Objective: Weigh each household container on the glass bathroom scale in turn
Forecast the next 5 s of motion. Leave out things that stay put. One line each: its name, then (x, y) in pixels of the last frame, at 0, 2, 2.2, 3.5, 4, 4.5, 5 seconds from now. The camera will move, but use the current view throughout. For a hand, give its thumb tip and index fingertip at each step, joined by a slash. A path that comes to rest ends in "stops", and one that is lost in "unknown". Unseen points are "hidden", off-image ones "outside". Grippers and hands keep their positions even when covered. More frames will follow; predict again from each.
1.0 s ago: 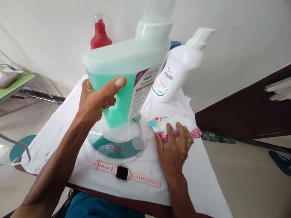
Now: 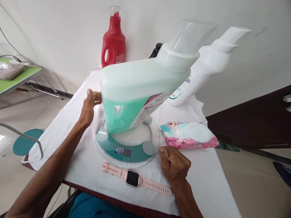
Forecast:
translucent jug of green liquid: (139, 94) (141, 90) (144, 87) (111, 54) stops
dark olive pump bottle: (156, 51) (156, 51) (156, 51) (156, 51) (156, 51) (152, 67) (154, 74)
left hand: (96, 90)/(107, 100) (116, 112)/(119, 109) (139, 106)/(124, 113) (111, 39)/(98, 55) (131, 36)/(114, 25) (162, 56)/(156, 57) (177, 55)/(160, 61)

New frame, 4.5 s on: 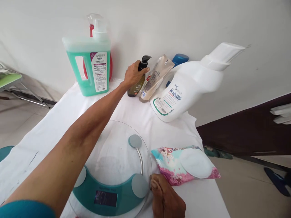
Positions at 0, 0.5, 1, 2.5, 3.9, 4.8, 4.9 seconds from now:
dark olive pump bottle: (137, 82) (130, 101) (117, 152) (131, 138) (105, 114) (90, 85) (89, 86)
left hand: (148, 71)/(142, 71) (157, 82)/(137, 85) (142, 183)/(127, 149) (86, 119)/(92, 123) (110, 133)/(96, 114) (97, 93)/(85, 82) (96, 96)/(80, 83)
right hand: (155, 183)/(148, 182) (152, 181)/(148, 185) (150, 186)/(149, 190) (147, 184)/(150, 191) (148, 186)/(146, 174) (148, 181)/(147, 184) (147, 185)/(147, 186)

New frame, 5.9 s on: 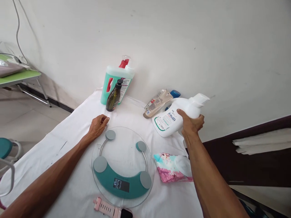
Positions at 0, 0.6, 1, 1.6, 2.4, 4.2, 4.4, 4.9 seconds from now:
white detergent jug: (183, 119) (187, 124) (170, 126) (157, 136) (159, 128) (149, 138) (154, 133) (139, 95)
left hand: (109, 118)/(107, 122) (110, 118)/(107, 123) (110, 118)/(107, 123) (109, 120)/(108, 123) (110, 121)/(107, 124) (144, 136)/(140, 123) (158, 130)/(144, 120) (151, 89)/(136, 93)

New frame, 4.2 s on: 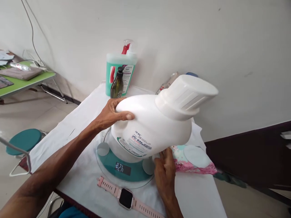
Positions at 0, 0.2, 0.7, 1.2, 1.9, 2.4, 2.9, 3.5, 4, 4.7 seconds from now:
white detergent jug: (150, 124) (154, 119) (139, 81) (133, 82) (135, 84) stops
gold squeeze tube: (169, 83) (169, 83) (169, 83) (169, 83) (169, 83) (176, 87) (182, 90) (160, 118) (164, 120) (164, 120)
left hand: (134, 118)/(137, 108) (148, 111)/(140, 104) (148, 71)/(134, 78) (136, 76)/(126, 83) (123, 94)/(116, 92) (117, 105)/(121, 112) (117, 106)/(123, 114) stops

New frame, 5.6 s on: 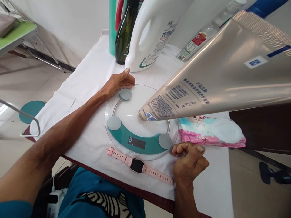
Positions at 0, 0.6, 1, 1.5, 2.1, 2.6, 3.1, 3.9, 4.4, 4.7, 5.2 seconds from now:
gold squeeze tube: (214, 79) (196, 88) (281, 1) outside outside outside stops
clear bottle with red label: (202, 36) (202, 36) (202, 36) (202, 36) (202, 36) (199, 36) (207, 36) (169, 98) (172, 99) stops
right hand: (202, 147)/(176, 153) (147, 104)/(153, 107) (187, 43)/(193, 51) (168, 22)/(168, 28) (167, 16)/(163, 28) (212, 7)/outside (226, 4)/outside (171, 92)/(199, 56) (239, 139)/(195, 132) (227, 139)/(192, 134) (217, 135)/(188, 132)

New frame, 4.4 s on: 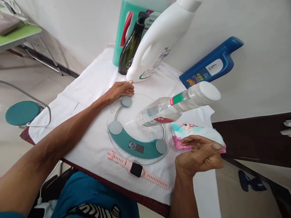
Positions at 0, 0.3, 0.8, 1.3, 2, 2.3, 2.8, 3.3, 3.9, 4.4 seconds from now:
clear bottle with red label: (168, 109) (168, 109) (168, 109) (168, 109) (171, 67) (164, 68) stops
blue plastic bottle: (211, 65) (211, 65) (211, 65) (211, 65) (211, 65) (211, 65) (207, 63) hidden hidden (241, 81)
right hand: (220, 143)/(187, 138) (212, 144)/(184, 139) (204, 140)/(181, 138) (152, 123)/(172, 106) (154, 73)/(166, 71) (149, 74)/(158, 73) (211, 58)/(231, 42) unknown

